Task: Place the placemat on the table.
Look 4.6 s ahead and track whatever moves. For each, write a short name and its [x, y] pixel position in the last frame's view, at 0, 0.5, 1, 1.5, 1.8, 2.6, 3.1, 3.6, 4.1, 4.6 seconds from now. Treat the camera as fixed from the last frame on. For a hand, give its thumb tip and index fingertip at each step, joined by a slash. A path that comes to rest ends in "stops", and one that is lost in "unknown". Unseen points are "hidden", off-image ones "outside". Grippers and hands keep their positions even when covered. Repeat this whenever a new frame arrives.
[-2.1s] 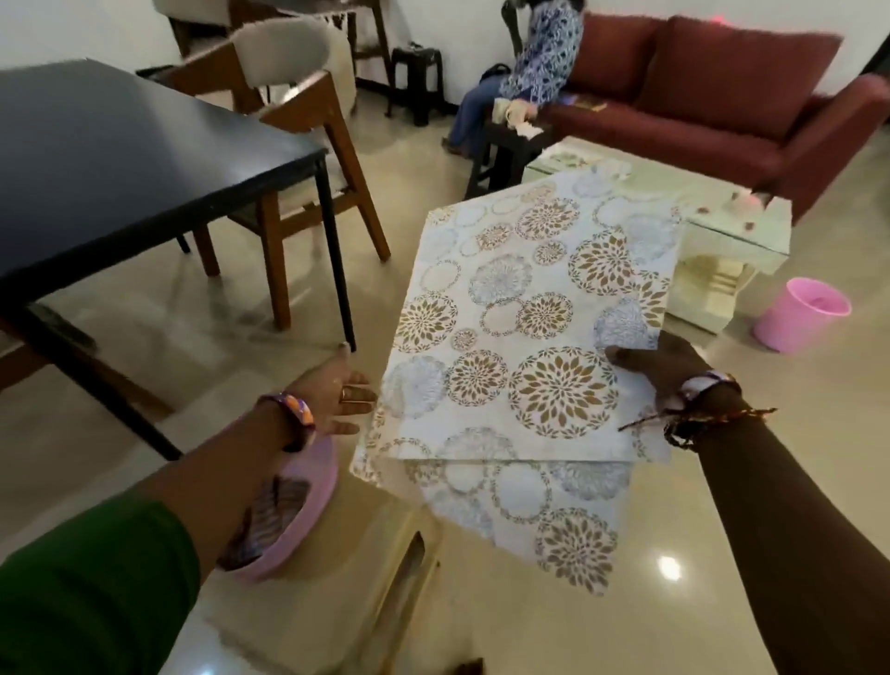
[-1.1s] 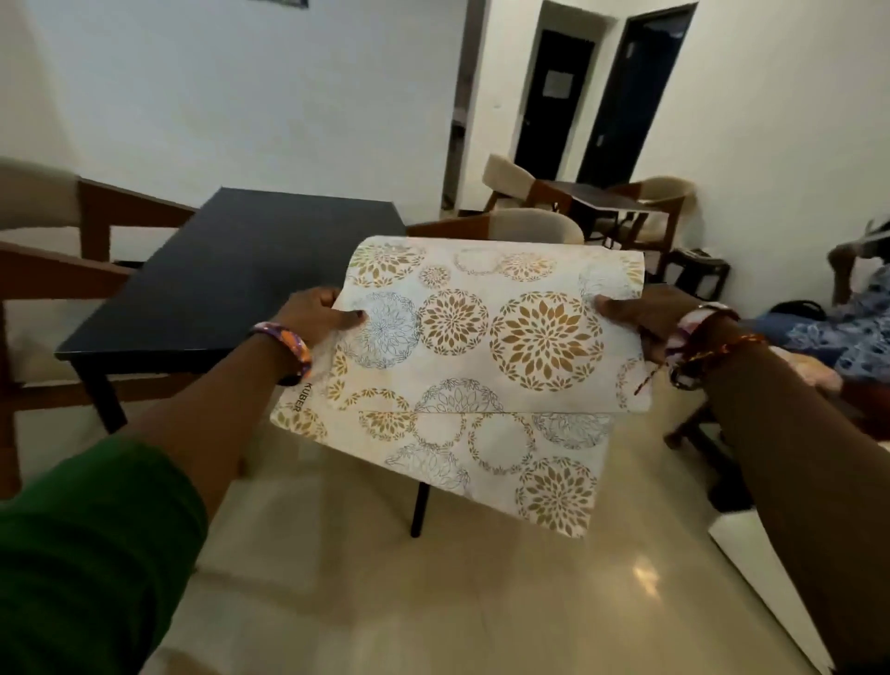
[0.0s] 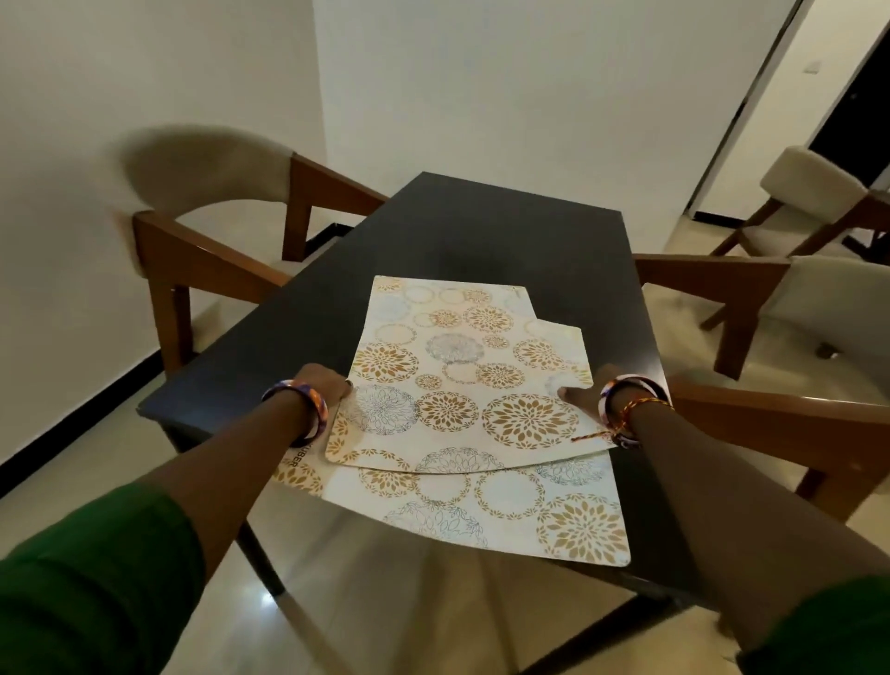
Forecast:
white floral placemat: [456, 362] [454, 326] [473, 320] [473, 321] [469, 317] [402, 299] [471, 298] [537, 305] [555, 299] [558, 294]
white floral placemat: [452, 494] [444, 448] [369, 333] stops
left hand: [343, 388]/[335, 390] [372, 331]/[370, 337] [420, 348]/[390, 326] [417, 347]/[385, 329] [411, 341]/[379, 328] [334, 323]/[306, 315] [415, 303]/[395, 303] [535, 363]/[506, 325] [534, 349]/[522, 305] [534, 339]/[526, 298]
right hand: [559, 383]/[589, 386] [564, 354]/[572, 341] [559, 377]/[569, 354] [555, 370]/[568, 341] [545, 368]/[565, 345] [476, 338]/[496, 310] [529, 340]/[569, 309] [576, 365]/[602, 347] [579, 354]/[611, 331] [577, 346]/[611, 328]

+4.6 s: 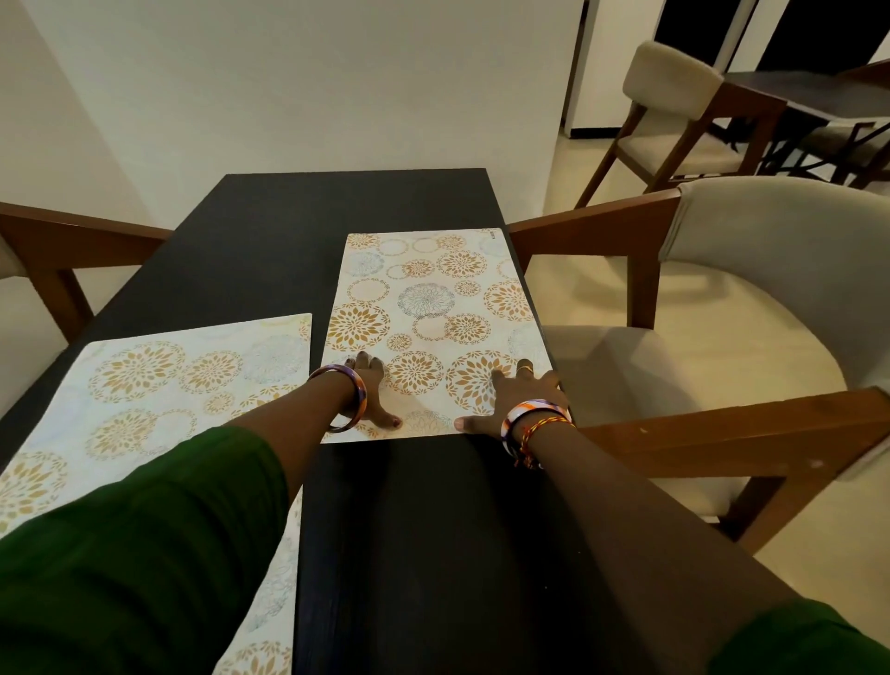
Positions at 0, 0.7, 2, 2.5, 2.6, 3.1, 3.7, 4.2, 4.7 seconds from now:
white floral placemat: [156, 466] [156, 466] [170, 496] [195, 407] [196, 392] [203, 355] [204, 340] [207, 334] [198, 331]
left hand: [399, 421]/[377, 353] [398, 418]/[380, 351] [73, 664]/[18, 646] [97, 531]/[56, 451] [103, 509]/[59, 430] [109, 445]/[81, 384] [96, 428]/[94, 382] [119, 411]/[99, 360] [115, 409]/[108, 384]
right hand: [456, 423]/[499, 368] [454, 421]/[500, 367] outside/[138, 537] [97, 540]/[151, 426] [101, 514]/[152, 410] [119, 448]/[163, 365] [144, 426]/[175, 350] [151, 415]/[183, 342] [152, 410]/[177, 357]

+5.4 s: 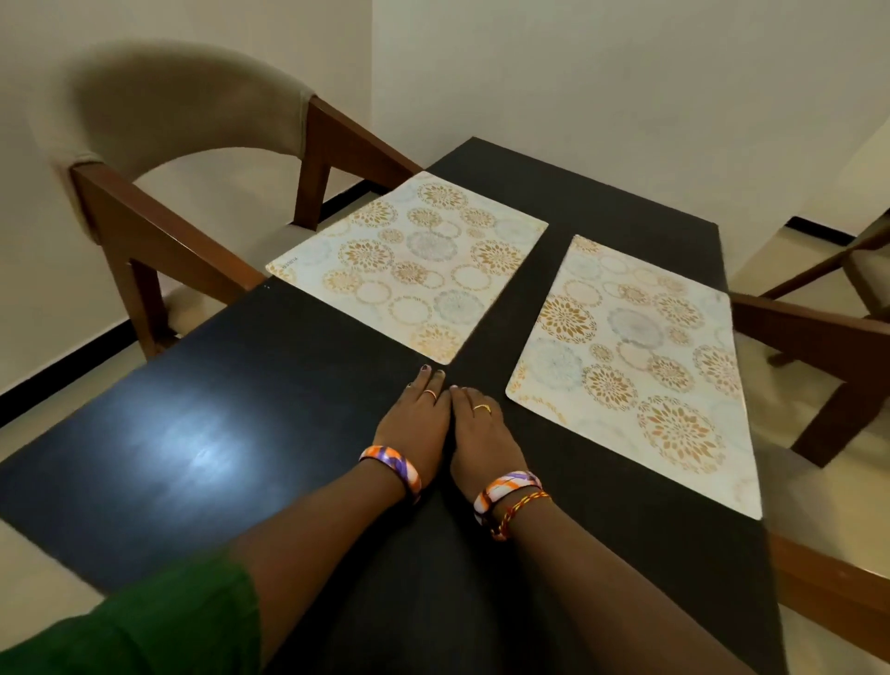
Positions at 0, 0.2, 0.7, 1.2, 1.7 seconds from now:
left hand: [452, 416]/[455, 369] [520, 516]/[513, 454] outside/[712, 591] [726, 590]/[683, 534] outside
right hand: [452, 429]/[455, 374] [525, 548]/[517, 474] outside/[726, 639] [800, 647]/[755, 577] outside

